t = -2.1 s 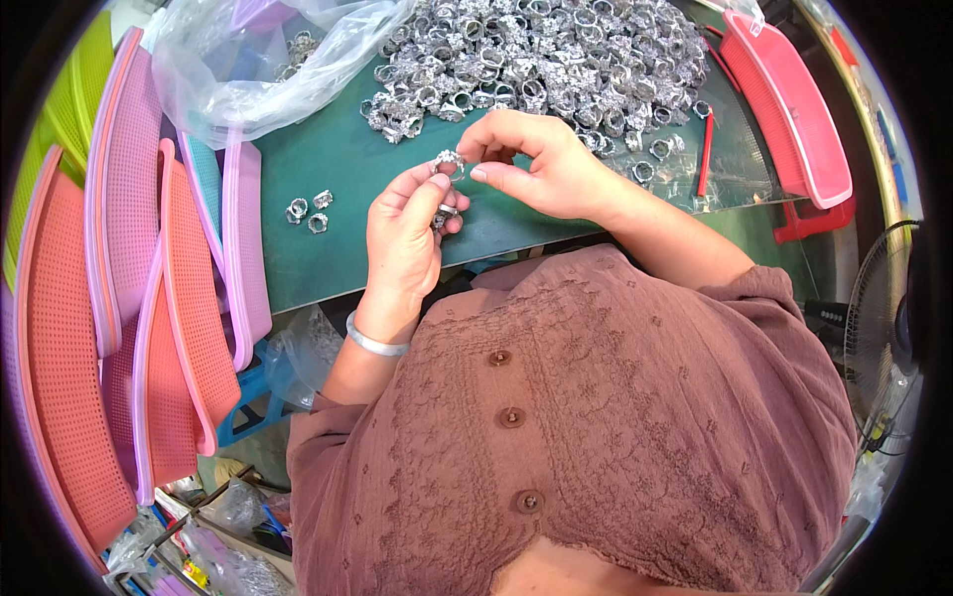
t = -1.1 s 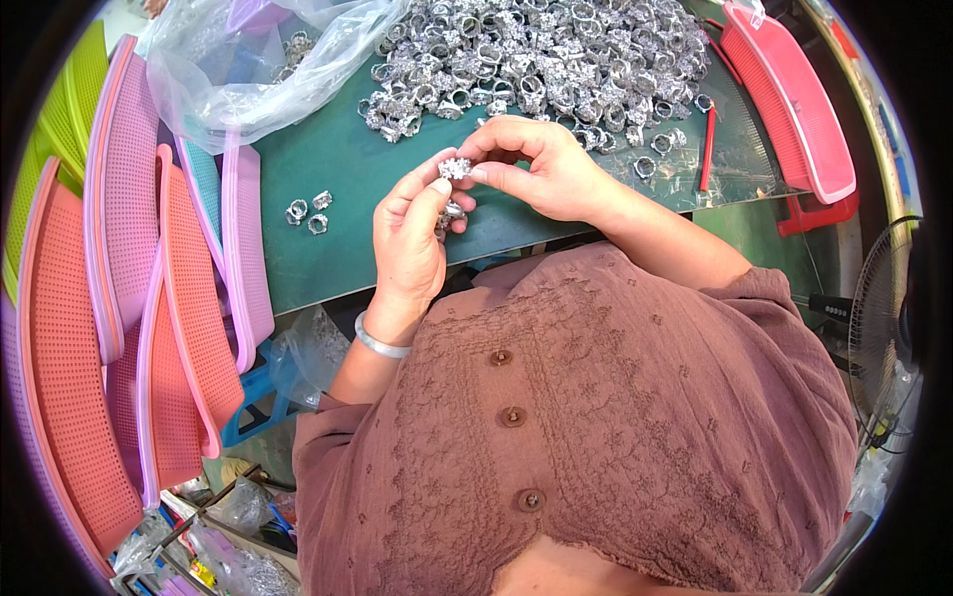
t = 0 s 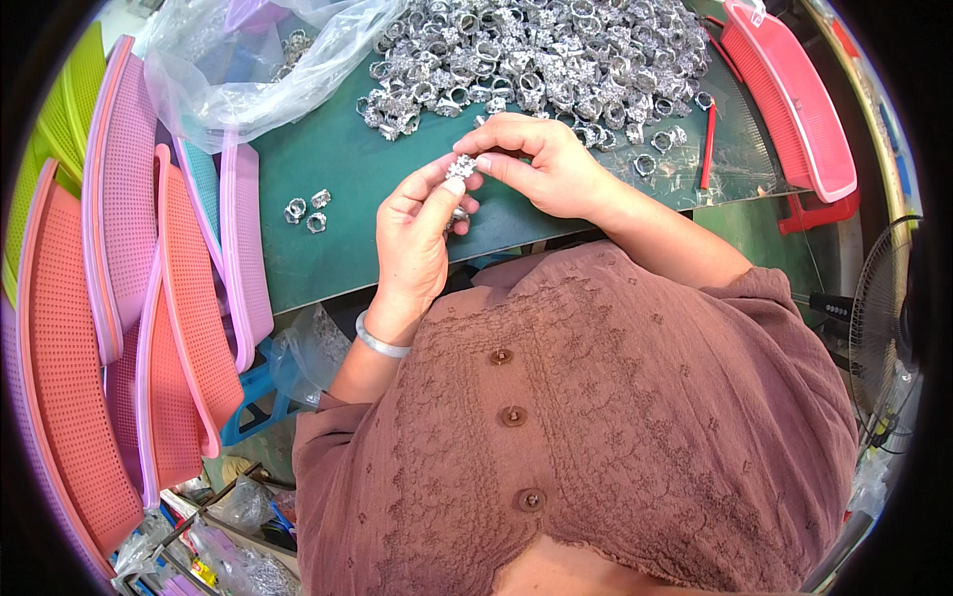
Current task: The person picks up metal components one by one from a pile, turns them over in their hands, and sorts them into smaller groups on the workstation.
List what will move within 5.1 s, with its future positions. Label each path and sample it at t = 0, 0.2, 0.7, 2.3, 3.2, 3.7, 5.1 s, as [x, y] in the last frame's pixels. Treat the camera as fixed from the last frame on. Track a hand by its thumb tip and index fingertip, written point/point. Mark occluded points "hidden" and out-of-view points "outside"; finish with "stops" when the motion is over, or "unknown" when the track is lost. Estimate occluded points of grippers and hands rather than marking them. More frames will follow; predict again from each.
small bunch of silver rings: [456, 218] [459, 217] [462, 219] hidden [434, 206] [203, 68] hidden
ornate silver ring: [460, 168] [463, 168] [467, 168] [470, 173] [464, 170] [214, 43] hidden
right hand: [484, 159]/[463, 152] [485, 156]/[462, 151] [488, 158]/[462, 153] [490, 161]/[464, 157] [488, 175]/[463, 150] [524, 121]/[511, 109] [500, 126]/[478, 106]

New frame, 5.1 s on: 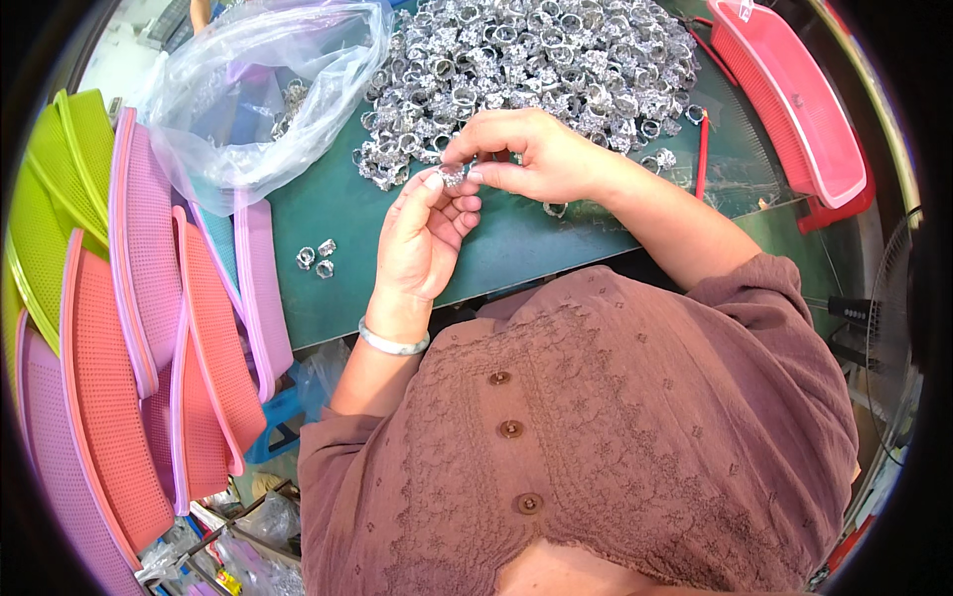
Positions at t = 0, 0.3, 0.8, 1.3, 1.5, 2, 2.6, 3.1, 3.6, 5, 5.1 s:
ornate silver ring: [453, 174] [461, 173] [461, 170] [465, 173] [466, 173] [466, 175] [467, 177] [469, 195] hidden [453, 223] [453, 222]
left hand: [433, 177]/[451, 171] [441, 178]/[454, 167] [452, 181]/[451, 165] [453, 183]/[454, 172] [455, 182]/[455, 171] [455, 185]/[456, 173] [458, 188]/[455, 174] [470, 192]/[452, 163] [478, 190]/[473, 168] [458, 178]/[472, 177] [459, 178]/[473, 177]

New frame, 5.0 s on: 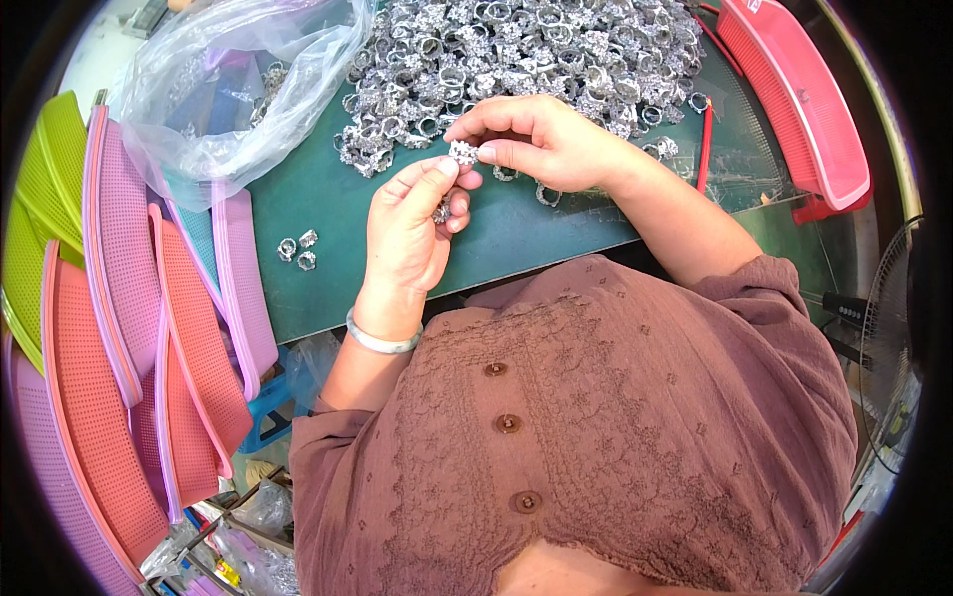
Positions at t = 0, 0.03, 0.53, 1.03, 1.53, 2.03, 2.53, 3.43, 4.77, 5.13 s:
ornate silver ring: [463, 153] [463, 153] [463, 152] [464, 151] [463, 161] [461, 167] [438, 181] [431, 180] [426, 188] [424, 187]
ornate silver ring: [505, 170] [505, 170] [505, 170] [505, 170] [505, 170] [505, 170] [505, 170] [462, 149] [460, 159] [461, 162]
right hand: [487, 153]/[456, 139] [487, 153]/[455, 139] [489, 153]/[453, 141] [486, 153]/[454, 141] [484, 163]/[455, 145] [483, 166]/[457, 133] [489, 131]/[464, 119] [487, 139]/[463, 130] [487, 160]/[467, 149] [486, 166]/[473, 153]

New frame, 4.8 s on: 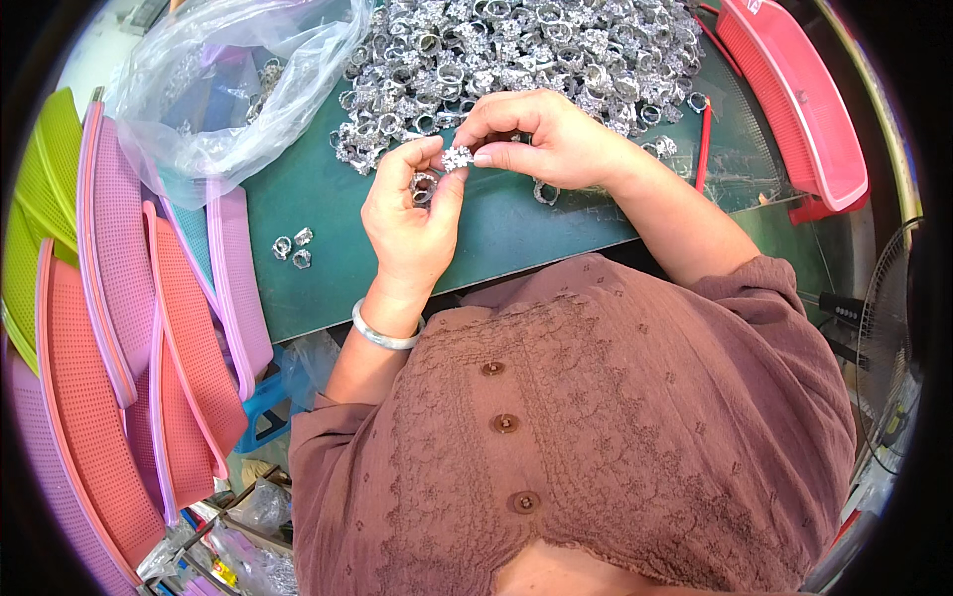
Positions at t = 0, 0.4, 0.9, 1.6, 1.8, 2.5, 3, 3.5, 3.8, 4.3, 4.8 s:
ornate silver ring: [457, 156] [458, 160] [459, 157] [460, 156] [460, 156] [459, 154] [427, 168] hidden hidden hidden hidden
ornate silver ring: hidden hidden hidden hidden hidden hidden hidden hidden [502, 144] [458, 144] [460, 143]
left hand: [458, 170]/[438, 141] [451, 168]/[444, 145] [454, 166]/[445, 139] [460, 170]/[450, 137] [460, 170]/[451, 137] [463, 162]/[454, 151] [410, 160]/[442, 141] [520, 154]/[502, 153] [499, 154]/[493, 152] [443, 158]/[450, 141] [440, 148]/[463, 149]
right hand: [484, 158]/[464, 147] [484, 164]/[471, 151] [483, 164]/[475, 150] [483, 167]/[478, 150] [482, 167]/[476, 150] [483, 168]/[478, 147] [493, 106]/[478, 96] [501, 94]/[484, 81] [501, 91]/[482, 80] [481, 153]/[459, 133] [481, 153]/[468, 131]

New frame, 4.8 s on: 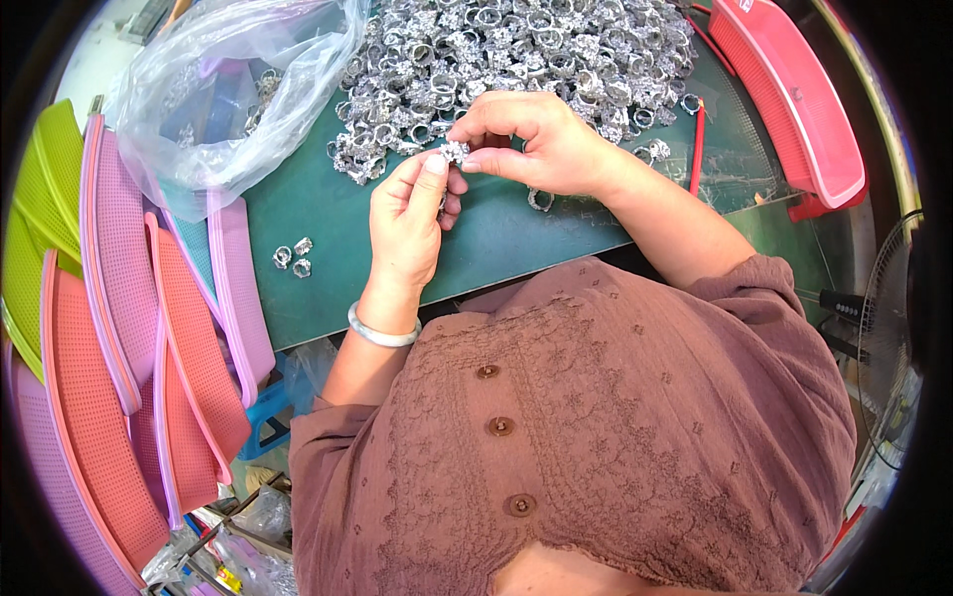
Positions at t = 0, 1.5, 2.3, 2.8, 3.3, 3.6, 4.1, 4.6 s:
ornate silver ring: [454, 152] [453, 159] [453, 158] [453, 159] [454, 161] [451, 162] [414, 164] hidden
right hand: [475, 161]/[461, 140] [477, 163]/[462, 146] [477, 165]/[463, 146] [476, 164]/[463, 145] [475, 165]/[458, 149] [475, 161]/[455, 135] [479, 126]/[465, 114] [483, 118]/[469, 112]

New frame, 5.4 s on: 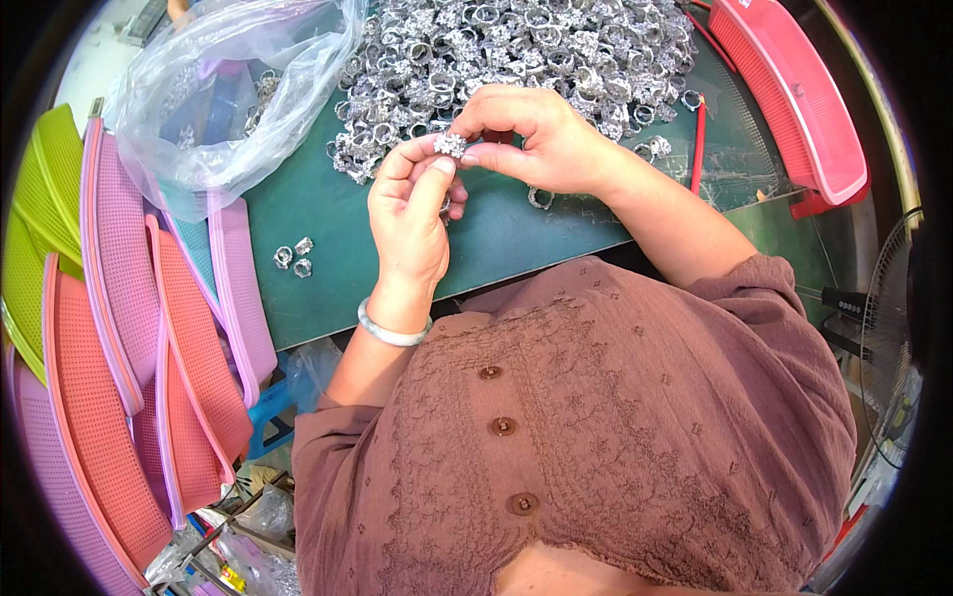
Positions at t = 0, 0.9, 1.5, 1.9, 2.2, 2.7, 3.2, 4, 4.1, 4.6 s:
ornate silver ring: [450, 146] [451, 151] [450, 152] [451, 152] [451, 153] [451, 154] [451, 156] [452, 170] [453, 172] [456, 177]

